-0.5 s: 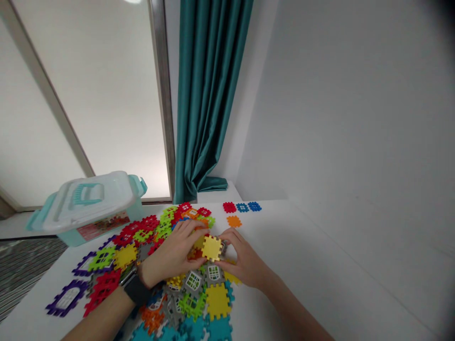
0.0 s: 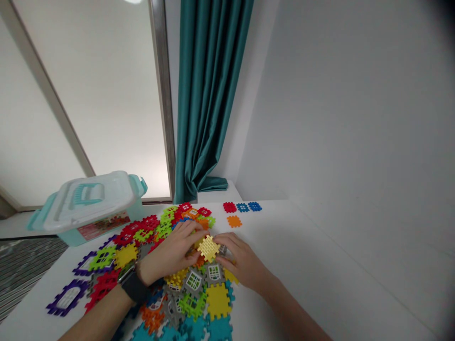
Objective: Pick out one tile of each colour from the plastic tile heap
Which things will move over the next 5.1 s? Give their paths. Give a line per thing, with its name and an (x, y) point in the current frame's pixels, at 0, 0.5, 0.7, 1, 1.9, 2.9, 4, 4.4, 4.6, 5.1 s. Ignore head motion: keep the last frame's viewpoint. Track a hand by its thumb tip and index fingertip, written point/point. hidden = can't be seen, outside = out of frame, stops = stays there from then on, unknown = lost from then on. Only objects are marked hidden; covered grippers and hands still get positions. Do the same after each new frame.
yellow square tile: (208, 249) (210, 250) (211, 249) (215, 241) (210, 247) (251, 245) (249, 219) stops
left hand: (195, 252)/(212, 237) (199, 246)/(202, 244) (201, 243)/(200, 245) (206, 249)/(206, 244) (199, 242)/(206, 237) (222, 272)/(230, 256) (226, 284)/(232, 258) stops
right hand: (218, 258)/(212, 246) (220, 260)/(214, 248) (218, 261)/(217, 250) (220, 254)/(218, 244) (220, 258)/(211, 246) (258, 254)/(251, 249) (252, 232)/(245, 222) (252, 234)/(246, 223) (252, 234)/(246, 223) (255, 237)/(247, 224)

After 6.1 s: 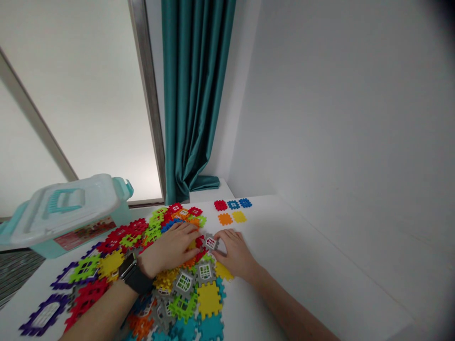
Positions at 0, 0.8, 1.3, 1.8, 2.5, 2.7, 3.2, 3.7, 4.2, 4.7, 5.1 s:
grey tile with white window: (210, 242) (217, 243) (219, 240) (217, 236) (217, 238) (217, 238) (217, 239) (219, 239) (218, 242) (217, 240) (215, 239)
left hand: (198, 251)/(205, 239) (207, 254)/(214, 237) (207, 238)/(209, 235) (209, 248)/(210, 230) (210, 251)/(212, 230) (209, 249)/(211, 232) (208, 249)/(211, 232) (209, 242)/(208, 246) (211, 246)/(207, 251) (211, 247)/(209, 245) (205, 248)/(208, 236)
right hand: (215, 253)/(214, 244) (227, 239)/(224, 238) (220, 242)/(224, 249) (221, 245)/(222, 233) (227, 248)/(219, 239) (227, 247)/(222, 236) (228, 248)/(222, 238) (226, 238)/(226, 243) (224, 237)/(225, 245) (229, 244)/(224, 246) (227, 247)/(222, 247)

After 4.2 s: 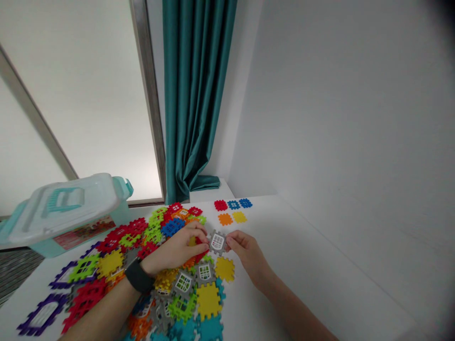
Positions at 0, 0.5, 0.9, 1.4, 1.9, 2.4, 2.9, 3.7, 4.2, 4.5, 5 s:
grey tile with white window: (218, 242) (216, 240) (215, 240) (217, 242) (221, 240) (233, 237) (232, 236) stops
yellow square tile: (225, 269) (225, 269) (225, 269) (225, 269) (225, 269) (225, 269) (225, 269) (225, 269) (225, 269) (225, 267) (220, 255)
left hand: (210, 246)/(206, 251) (211, 248)/(209, 245) (205, 248)/(208, 237) (207, 250)/(208, 239) (208, 249)/(209, 241) (206, 251)/(209, 245) (207, 253)/(211, 245) (196, 248)/(202, 241) (197, 254)/(202, 247) (200, 263)/(208, 252) (214, 272)/(214, 247)
right hand: (224, 237)/(224, 246) (228, 245)/(224, 247) (227, 248)/(222, 247) (224, 253)/(218, 242) (226, 252)/(221, 241) (237, 245)/(232, 240) (236, 244)/(231, 238) (230, 253)/(225, 253) (223, 266)/(219, 261) (231, 285)/(223, 264) (229, 272)/(222, 254)

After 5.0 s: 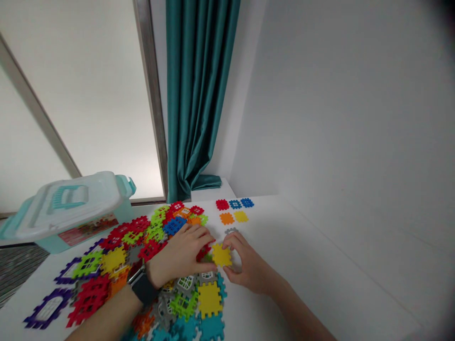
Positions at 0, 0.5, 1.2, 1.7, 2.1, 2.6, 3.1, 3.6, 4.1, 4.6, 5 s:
yellow square tile: (222, 255) (217, 240) (219, 240) (219, 241) (219, 243) (216, 243) (214, 247) (221, 236) (217, 236) stops
left hand: (215, 271)/(215, 246) (211, 254)/(213, 233) (213, 254)/(215, 232) (211, 251)/(216, 233) (208, 251)/(213, 237) (205, 239)/(207, 241) (203, 238)/(208, 239) (213, 246)/(211, 237) (205, 236)/(208, 231) (205, 238)/(210, 233) (209, 250)/(212, 233)
right hand: (230, 271)/(223, 253) (230, 251)/(226, 234) (230, 251)/(225, 239) (227, 254)/(223, 233) (226, 257)/(223, 235) (225, 253)/(223, 241) (224, 257)/(218, 248) (227, 250)/(225, 241) stops

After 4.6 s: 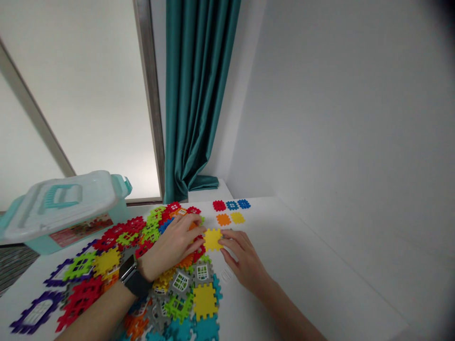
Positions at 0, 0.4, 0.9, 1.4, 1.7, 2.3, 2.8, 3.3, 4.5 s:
yellow square tile: (213, 240) (213, 239) (220, 238) (216, 239) (219, 243) (215, 241) (214, 242) (226, 237) (238, 217)
left hand: (201, 239)/(206, 233) (205, 251)/(208, 234) (206, 241)/(207, 246) (205, 239)/(203, 246) (209, 241)/(205, 250) (205, 253)/(208, 235) (204, 253)/(208, 235) (215, 255)/(215, 240) (218, 267)/(223, 256)
right hand: (226, 250)/(217, 246) (226, 249)/(219, 244) (232, 235)/(229, 241) (228, 237)/(226, 245) (229, 246)/(223, 246) (221, 254)/(220, 243) (219, 254)/(219, 243) (229, 247)/(227, 237) (241, 223)/(238, 217)

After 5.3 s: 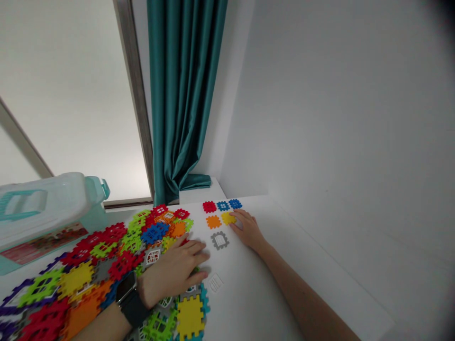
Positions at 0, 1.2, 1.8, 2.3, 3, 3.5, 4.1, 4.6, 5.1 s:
red window tile: (181, 214) (181, 214) (181, 213) (159, 246) (141, 280) (146, 283) (149, 277) (143, 273) (147, 270)
left hand: (207, 274)/(212, 262) (138, 275)/(152, 261) (130, 276)/(144, 264) (136, 275)/(139, 249) (139, 294)/(143, 263) (136, 286)/(146, 268) (141, 290)/(146, 265) (139, 287)/(142, 262) (150, 287)/(142, 264)
right hand: (233, 224)/(230, 216) (191, 229)/(188, 226) (183, 217)/(186, 215) (170, 253)/(165, 246) (161, 286)/(146, 286) (161, 284)/(153, 287) (169, 269)/(163, 258) (165, 280)/(152, 277) (162, 278)/(155, 273)

